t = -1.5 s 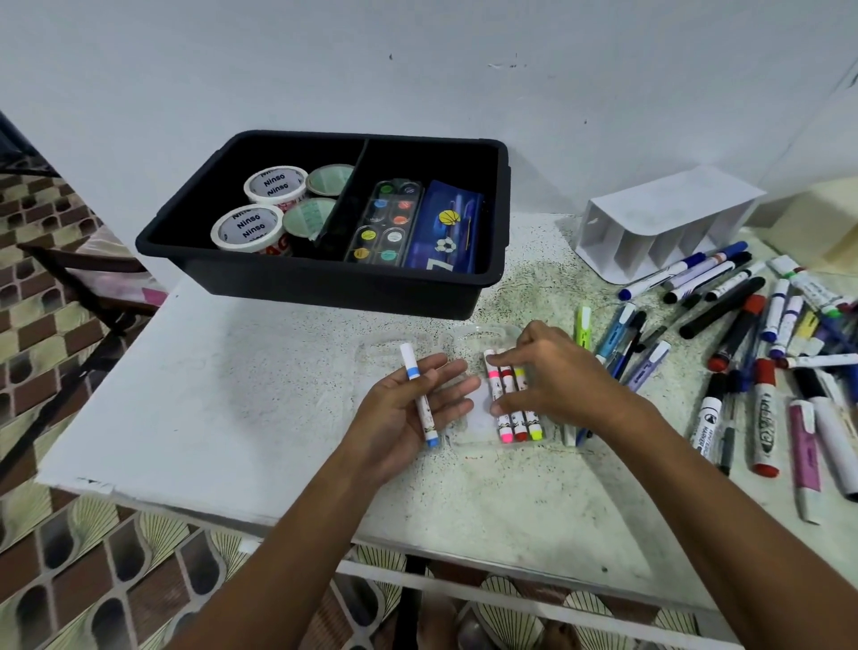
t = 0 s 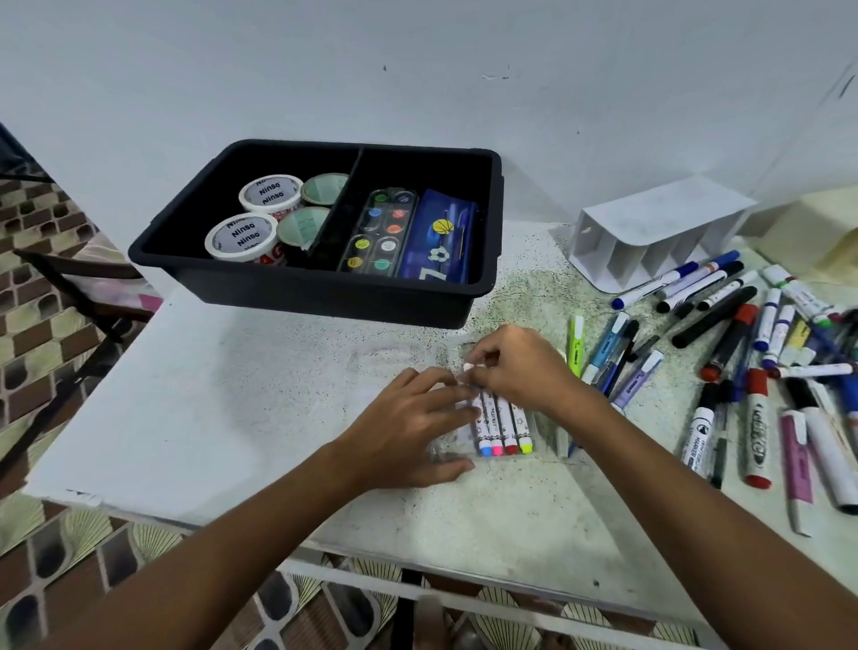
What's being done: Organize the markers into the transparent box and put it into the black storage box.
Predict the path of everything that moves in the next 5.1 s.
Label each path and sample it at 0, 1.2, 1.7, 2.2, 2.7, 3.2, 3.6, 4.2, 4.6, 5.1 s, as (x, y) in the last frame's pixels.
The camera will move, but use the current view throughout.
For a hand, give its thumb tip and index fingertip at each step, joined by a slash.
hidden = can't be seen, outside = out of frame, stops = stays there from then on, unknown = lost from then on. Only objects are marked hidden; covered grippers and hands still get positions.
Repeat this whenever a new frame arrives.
small white marker with light blue band: (477, 415) (481, 385) stops
small white marker with black band: (725, 291) (725, 291) (725, 291) (732, 292) (740, 293) (748, 294) (729, 305) (713, 297) (703, 320) (701, 320)
small white marker with maroon band: hidden hidden hidden hidden hidden hidden (792, 281) (756, 296) (734, 314) (732, 316)
small white marker with bright green band: (798, 295) (798, 295) (798, 295) (798, 295) (798, 295) (798, 295) (798, 295) (792, 294) (790, 273) (743, 317)
left hand: (474, 458)/(472, 409) (588, 421)/(574, 339) (649, 383)/(617, 317) (709, 365)/(672, 323) (732, 350)/(694, 306) (764, 279)/(751, 265) (749, 292)/(756, 281) (754, 279)/(765, 285) (724, 280)/(748, 288) (744, 299)/(766, 302)
right hand: (458, 371)/(462, 362) (647, 414)/(652, 391) (700, 374)/(689, 360) (758, 333)/(740, 316) (690, 294)/(733, 277) (795, 286)/(816, 216) (799, 289)/(795, 299) (802, 270)/(799, 281) (790, 278)/(798, 293) (748, 323)/(757, 278)

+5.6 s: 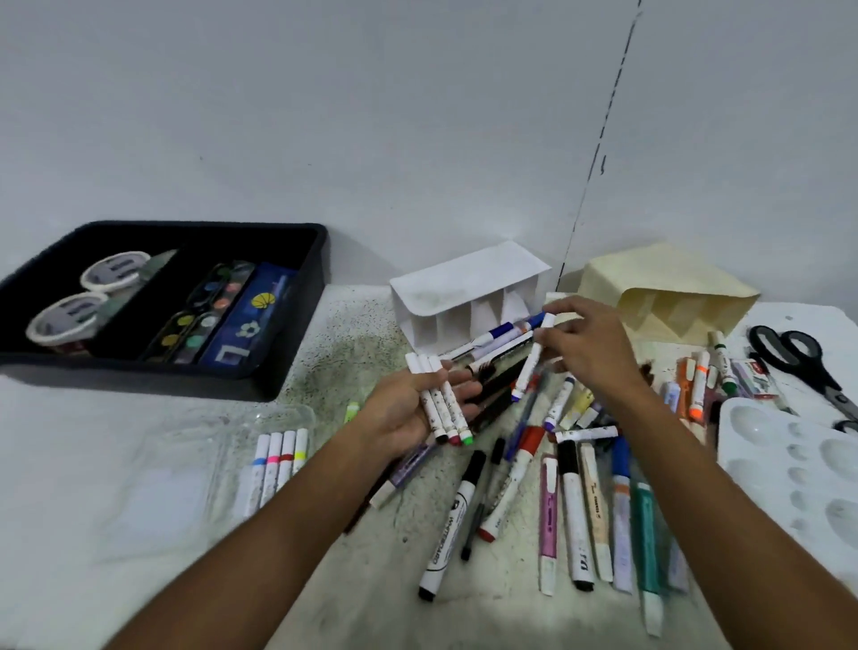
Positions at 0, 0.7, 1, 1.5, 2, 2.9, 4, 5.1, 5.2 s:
small white marker with black band: (426, 398) (162, 492) (143, 504) (145, 504) (141, 504) (126, 512) (115, 522) (100, 513) (106, 510)
small white marker with maroon band: (440, 399) (170, 495) (146, 508) (147, 507) (141, 508) (123, 517) (101, 532) (179, 502) (182, 501)
small white marker with bright green band: (450, 399) (192, 493) (171, 505) (172, 506) (167, 507) (224, 495) stops
small white marker with dark blue band: (532, 357) (238, 474) (221, 490) (196, 505) (184, 530) stops
left hand: (449, 380)/(458, 371) (192, 465)/(213, 448) (171, 477)/(192, 461) (173, 477)/(192, 464) (165, 475)/(183, 450) (147, 486)/(171, 460) (141, 491)/(163, 463) (111, 484)/(139, 461) (113, 483)/(141, 461)
right hand: (534, 333)/(539, 313) (249, 440)/(254, 417) (235, 450)/(237, 433) (212, 510)/(233, 444) (179, 447)/(186, 432) (211, 434)/(224, 454) (117, 470)/(112, 471) (169, 523)/(194, 455) (172, 522)/(196, 452)

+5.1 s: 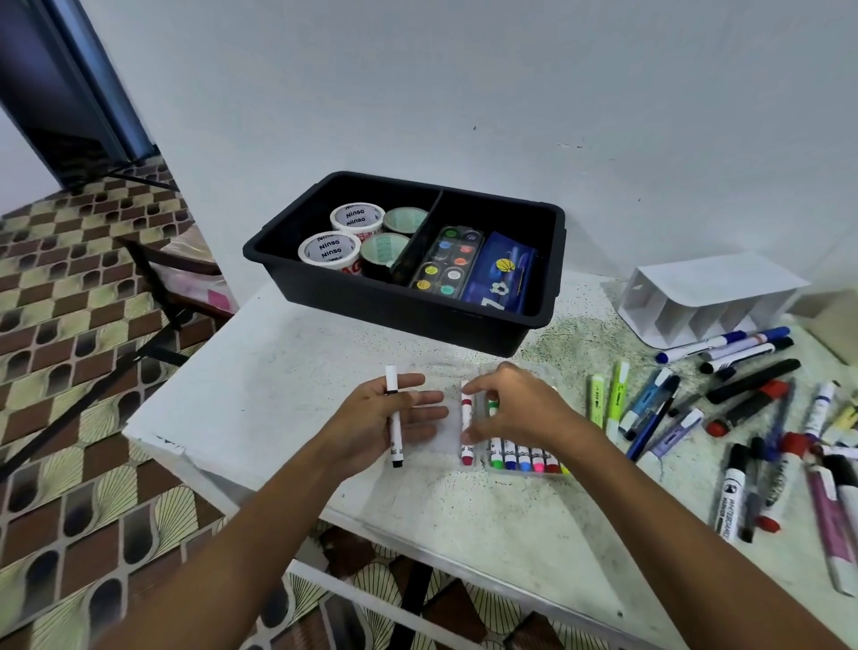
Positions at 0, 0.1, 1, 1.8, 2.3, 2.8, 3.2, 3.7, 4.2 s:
small white marker with black band: (394, 417) (397, 416) (458, 414) (454, 436) (496, 410) stops
small white marker with purple band: (819, 413) (819, 413) (819, 413) (819, 413) (819, 413) (819, 413) (819, 413) (819, 413) (775, 394)
white whiteboard marker with black cap: (731, 493) (731, 493) (731, 493) (731, 493) (731, 493) (731, 493) (738, 511) (731, 503) (718, 501)
thick white marker with red cap: (782, 482) (782, 482) (782, 482) (782, 482) (782, 482) (782, 482) (782, 482) (772, 465) (777, 459)
left hand: (416, 393)/(429, 381) (417, 393)/(430, 381) (450, 434)/(446, 393) (452, 470)/(454, 440) (521, 428)/(513, 413) (741, 451)/(726, 434) (819, 463)/(788, 408) (825, 463)/(793, 394) (801, 468)/(761, 387)
right hand: (458, 440)/(461, 387) (458, 440)/(461, 386) (455, 363)/(456, 378) (440, 391)/(455, 387) (534, 375)/(531, 376) (826, 435)/(814, 432) (842, 438)/(833, 420) outside/(856, 423) (773, 408)/(780, 358)

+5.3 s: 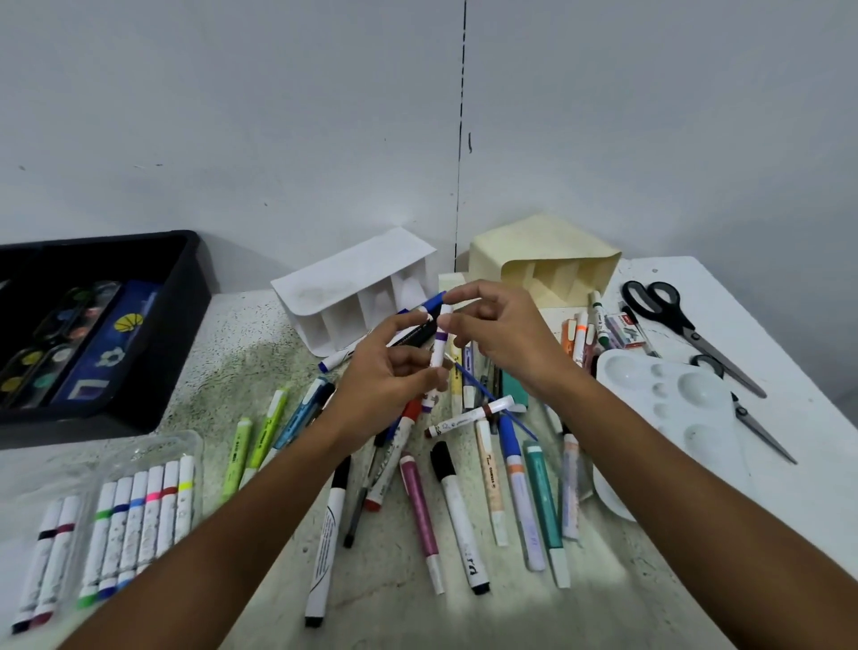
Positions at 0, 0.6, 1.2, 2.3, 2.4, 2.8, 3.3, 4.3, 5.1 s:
small white marker with purple band: (436, 359) (313, 385) (315, 357) (494, 353) (505, 349) (522, 358) (533, 364) (507, 364) (447, 374)
small white marker with dark green band: (599, 322) (599, 322) (599, 322) (588, 303) (587, 301) (585, 339) (550, 362) (525, 355) (463, 368)
small white marker with orange band: (579, 340) (579, 340) (579, 340) (579, 340) (579, 340) (577, 346) (575, 353) (527, 348) (461, 363)
white plastic paint palette: (674, 429) (674, 429) (674, 429) (674, 429) (674, 429) (674, 429) (674, 429) (674, 429) (670, 451)
pink highlighter with white cap: (421, 523) (425, 513) (409, 491) stops
thick white marker with black ends: (460, 517) (467, 525) (445, 502) (448, 491) stops
thick white marker with red cap: (390, 460) (398, 439) (400, 428) hidden hidden hidden hidden hidden hidden
left hand: (444, 374)/(428, 318) (322, 396)/(303, 335) (322, 369)/(303, 309) (507, 361)/(493, 305) (516, 357)/(500, 300) (537, 359)/(526, 324) (562, 359)/(562, 350) (537, 340)/(542, 338) (481, 355)/(487, 345)
right hand: (442, 318)/(443, 302) (400, 437)/(401, 386) (411, 412)/(428, 360) (584, 297)/(602, 290) (585, 303)/(595, 293) (580, 327)/(569, 294) (567, 312)/(565, 305) (532, 302)/(540, 298) (603, 391)/(612, 330)

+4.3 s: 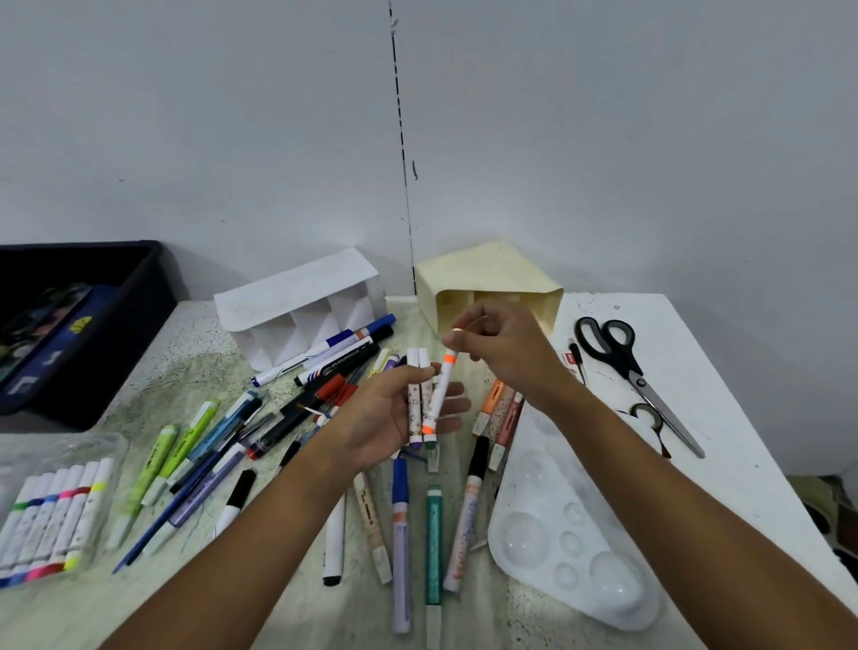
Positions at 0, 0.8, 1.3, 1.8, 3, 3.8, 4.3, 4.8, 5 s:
small white marker with purple band: (414, 398) (362, 402) (403, 397) (370, 379) (345, 394) (175, 449) (178, 456) (125, 478) (127, 475)
small white marker with dark green band: (426, 391) (373, 399) (417, 393) (384, 376) (359, 392) (166, 452) (164, 464) (104, 485) (110, 481)
small white marker with orange band: (441, 383) (383, 391) (423, 387) (394, 367) (369, 380) (212, 429) (217, 439) (167, 459) (169, 457)
white plastic paint palette: (572, 523) (571, 508) (584, 515) (548, 489) (457, 445) (495, 402) (523, 403) stops
thick white marker with black ends: (334, 539) (334, 539) (334, 539) (334, 539) (334, 539) (334, 539) (334, 539) (325, 580) (340, 569)
left hand: (440, 378)/(457, 374) (395, 386)/(406, 375) (436, 385)/(448, 375) (406, 364)/(419, 352) (394, 377)/(395, 365) (209, 432)/(244, 409) (214, 441)/(237, 425) (158, 462)/(194, 441) (165, 457)/(194, 438)
right hand: (442, 337)/(452, 333) (510, 436)/(545, 369) (515, 446)/(550, 394) (473, 398)/(478, 351) (517, 400)/(510, 385) (443, 408)/(449, 373) (467, 427)/(471, 387) (297, 472)/(317, 442) (329, 464)/(349, 454)

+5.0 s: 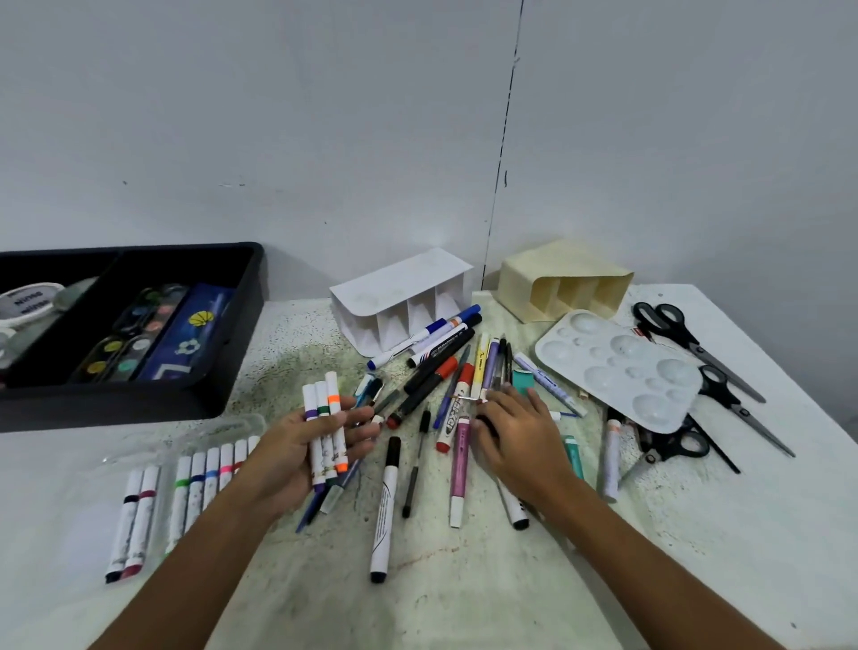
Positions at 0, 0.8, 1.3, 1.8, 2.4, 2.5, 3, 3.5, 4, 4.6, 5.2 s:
small white marker with purple band: (314, 436) (310, 431) (269, 458) (235, 497) (230, 521) (228, 514) (170, 522) outside outside stops
small white marker with dark green band: (326, 432) (321, 426) (281, 454) (250, 491) (244, 515) (244, 509) (187, 513) outside outside stops
small white marker with orange band: (337, 422) (332, 415) (292, 442) (263, 476) (261, 503) (259, 496) (247, 460) (107, 507) (104, 517) (115, 528) (114, 535)
pink highlighter with white cap: (460, 472) (448, 488) (467, 482) (472, 470) (479, 456) stops
thick white marker with black ends: (512, 503) (502, 456) (502, 456) (502, 456) (502, 456) (502, 456) (502, 456) (502, 456) hidden hidden hidden
thick white marker with red cap: (453, 413) (454, 429) (454, 438) (459, 425) (465, 409) stops
left hand: (348, 417)/(361, 404) (343, 411)/(356, 398) (301, 436)/(316, 420) (271, 471)/(295, 448) (266, 491)/(295, 473) (267, 487)/(293, 467) (227, 486)/(247, 469) outside/(34, 511) outside/(31, 521) outside/(28, 523) outside/(28, 522)
right hand: (477, 421)/(478, 418) (406, 405)/(401, 368) (446, 392)/(435, 374) (394, 405)/(383, 393) (258, 443)/(251, 438) (253, 440)/(246, 436) (249, 404)/(244, 402) (105, 447)/(102, 450) (109, 452)/(93, 471) (94, 470)/(99, 481) (91, 562)/(110, 475)

